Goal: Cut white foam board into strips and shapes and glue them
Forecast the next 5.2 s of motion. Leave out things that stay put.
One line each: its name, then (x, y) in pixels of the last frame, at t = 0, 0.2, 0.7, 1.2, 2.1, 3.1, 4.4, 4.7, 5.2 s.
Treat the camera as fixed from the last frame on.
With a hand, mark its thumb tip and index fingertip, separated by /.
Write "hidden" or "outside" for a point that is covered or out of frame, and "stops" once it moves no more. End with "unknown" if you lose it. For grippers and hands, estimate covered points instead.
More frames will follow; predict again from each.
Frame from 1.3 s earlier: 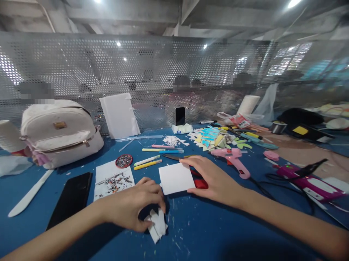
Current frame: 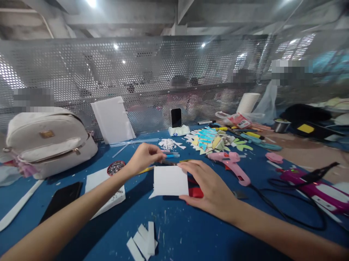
white foam board rectangle: (171, 181) (168, 186) (171, 174) (172, 165) stops
white foam strip: (135, 251) (135, 251) (135, 251) (135, 251) (113, 231) (124, 237) (131, 247) (133, 245) hidden
white foam strip: (142, 245) (142, 245) (142, 245) (142, 245) (142, 245) (142, 245) (147, 238) (148, 243) hidden
white foam strip: (146, 236) (146, 236) (146, 236) (146, 236) (146, 236) (146, 236) (156, 229) (156, 237) (156, 242)
white foam strip: (151, 238) (151, 238) (151, 238) (151, 238) (153, 227) (161, 208) hidden (155, 219) (155, 219)
left hand: (165, 154)/(163, 151) (165, 137)/(165, 133) (139, 177)/(148, 173) (141, 258)/(141, 218) (124, 245)/(122, 221) (128, 216)/(133, 213) outside/(136, 230) outside/(139, 228) unknown
right hand: (181, 192)/(177, 168) (180, 196)/(175, 169) (180, 184)/(177, 163) (161, 218)/(152, 184) (150, 245)/(142, 216) (154, 210)/(155, 216) (150, 255)/(147, 223) outside/(150, 230) outside/(149, 233)

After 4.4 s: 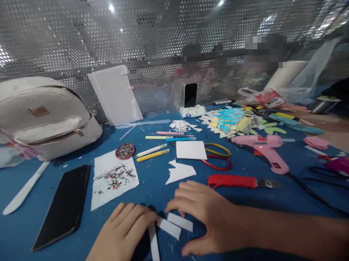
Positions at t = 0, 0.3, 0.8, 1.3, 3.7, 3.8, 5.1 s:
white foam strip: (154, 241) (156, 240) hidden hidden hidden (159, 243) (157, 230)
white foam strip: (168, 228) (171, 233) hidden hidden hidden (167, 242) (165, 228)
white foam strip: (181, 222) (182, 232) (183, 237) (183, 238) (177, 235) (176, 235) (174, 227)
white foam strip: hidden (186, 218) (186, 218) (186, 218) (184, 232) (183, 233) (182, 221)
right hand: (178, 253)/(169, 215) outside/(173, 223) outside/(173, 227) outside/(170, 230) (188, 255)/(176, 218) (186, 257)/(174, 220) (191, 218)/(180, 187)

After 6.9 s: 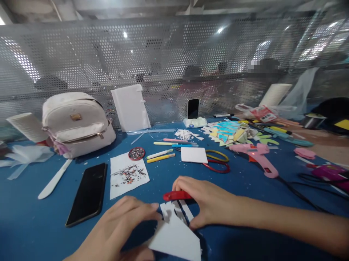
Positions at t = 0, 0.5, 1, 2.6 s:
jagged white foam board piece: (176, 236) hidden hidden (193, 214)
red utility knife: (181, 196) (164, 205) (155, 194) (229, 189)
white foam strip: (179, 211) (166, 220) (153, 205) (159, 189)
white foam strip: (187, 211) (174, 217) (163, 202) (166, 187)
right hand: (192, 231)/(177, 199) (175, 234)/(166, 207) (158, 216)/(159, 195) (211, 207)/(206, 200)

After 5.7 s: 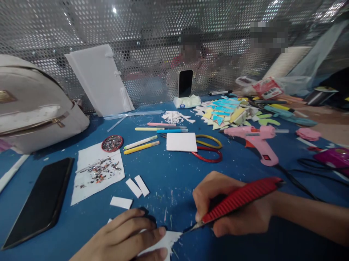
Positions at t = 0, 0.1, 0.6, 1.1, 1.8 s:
red utility knife: (239, 201) (238, 201) (245, 218) (237, 205) (232, 207)
right hand: (225, 259)/(206, 227) (224, 257)/(205, 226) outside/(203, 237) outside/(208, 232) outside/(202, 231)

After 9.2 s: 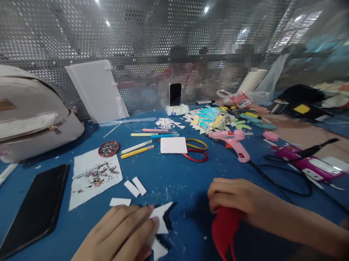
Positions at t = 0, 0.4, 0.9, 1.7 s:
jagged white foam board piece: (158, 225) (148, 233) (134, 227) (163, 236)
red utility knife: (227, 223) (212, 251) (164, 117) (258, 170)
left hand: (146, 239)/(156, 220) (136, 249)/(149, 225) (130, 236)/(133, 210) (160, 256)/(160, 240)
right hand: (219, 201)/(215, 217) (209, 234)/(201, 247) (159, 116)/(158, 113) (194, 164)/(197, 180)

